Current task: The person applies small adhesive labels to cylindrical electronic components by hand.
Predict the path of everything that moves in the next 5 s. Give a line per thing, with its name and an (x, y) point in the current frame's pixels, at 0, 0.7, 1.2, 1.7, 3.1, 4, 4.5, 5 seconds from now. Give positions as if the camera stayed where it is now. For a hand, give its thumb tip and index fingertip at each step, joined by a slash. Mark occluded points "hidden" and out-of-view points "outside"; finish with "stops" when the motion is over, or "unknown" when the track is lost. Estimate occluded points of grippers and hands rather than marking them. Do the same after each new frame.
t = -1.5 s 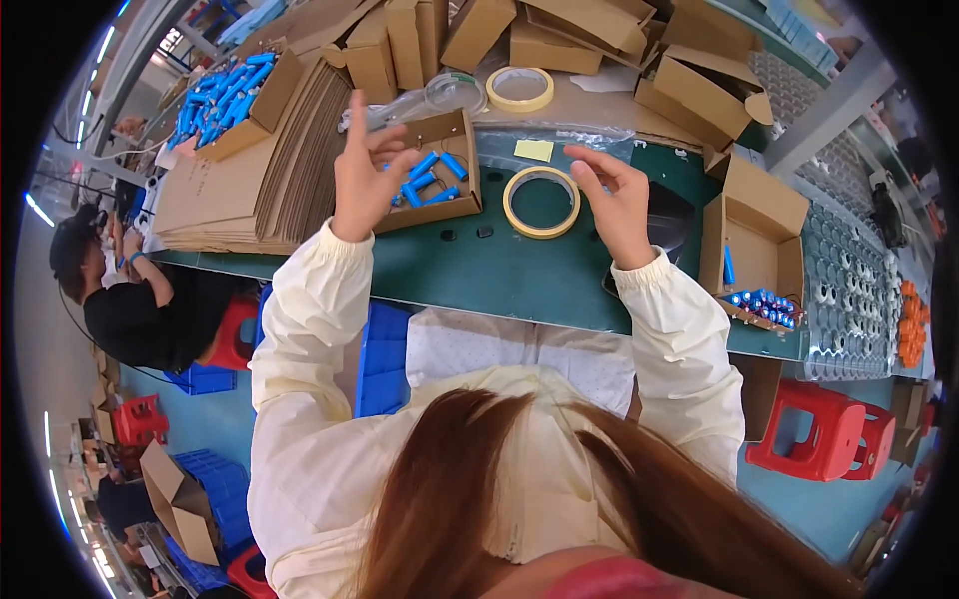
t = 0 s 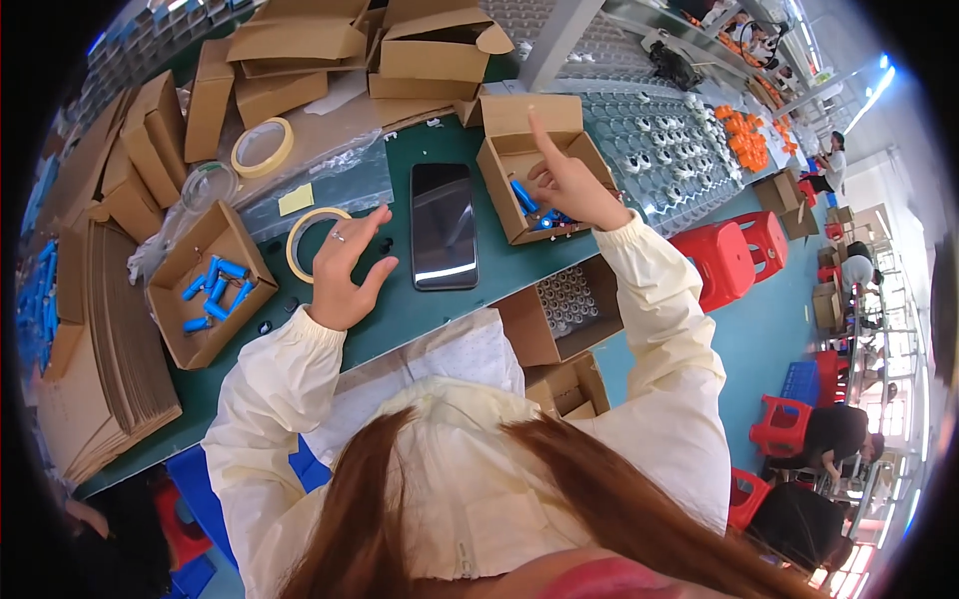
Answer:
blue cylindrical battery with wire lead: (523, 196) (516, 170) (393, 264) (387, 258) (385, 266) (376, 255) (381, 275) (378, 262)
small whitish adhesive label: hidden (548, 63) (359, 224) (403, 239) hidden (392, 245) (389, 241) (386, 237)
left hand: (386, 261)/(384, 207) (391, 260)/(402, 231) (399, 265)/(405, 244) (373, 266)/(390, 240) (382, 270)/(396, 243) (362, 259)/(386, 239) (375, 270)/(400, 251) (370, 259)/(396, 249)
right hand: (534, 188)/(531, 113) (535, 176)/(543, 73) (407, 275)/(348, 230) (419, 245)/(412, 242) (418, 255)/(423, 244) (401, 247)/(390, 235) (405, 250)/(376, 250) (401, 244)/(392, 233)

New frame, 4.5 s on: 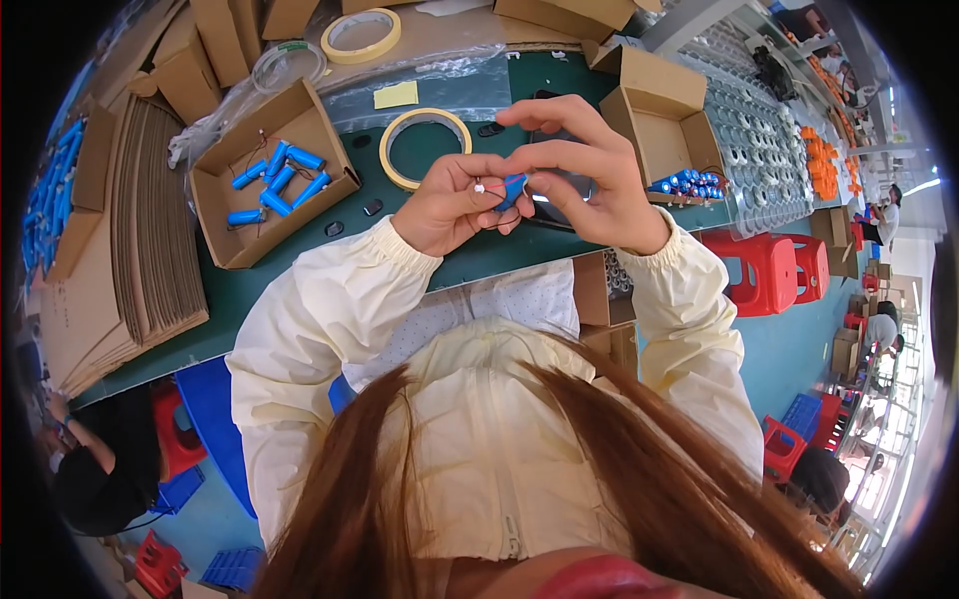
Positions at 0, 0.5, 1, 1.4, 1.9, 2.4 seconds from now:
blue cylindrical battery with wire lead: (511, 192) (506, 177) (504, 174) (496, 161) (501, 165) (507, 162)
small whitish adhesive label: (519, 158) (515, 153) (513, 151) (499, 142) (507, 148) (514, 152)
left hand: (494, 186)/(524, 172) (491, 173)/(518, 169) (490, 178)/(514, 166) (480, 163)/(500, 151) (483, 163)/(509, 156) (490, 171)/(509, 156)
right hand: (540, 172)/(513, 163) (529, 165)/(526, 150) (532, 166)/(531, 140) (520, 172)/(514, 140) (517, 153)/(505, 139) (511, 162)/(511, 142)

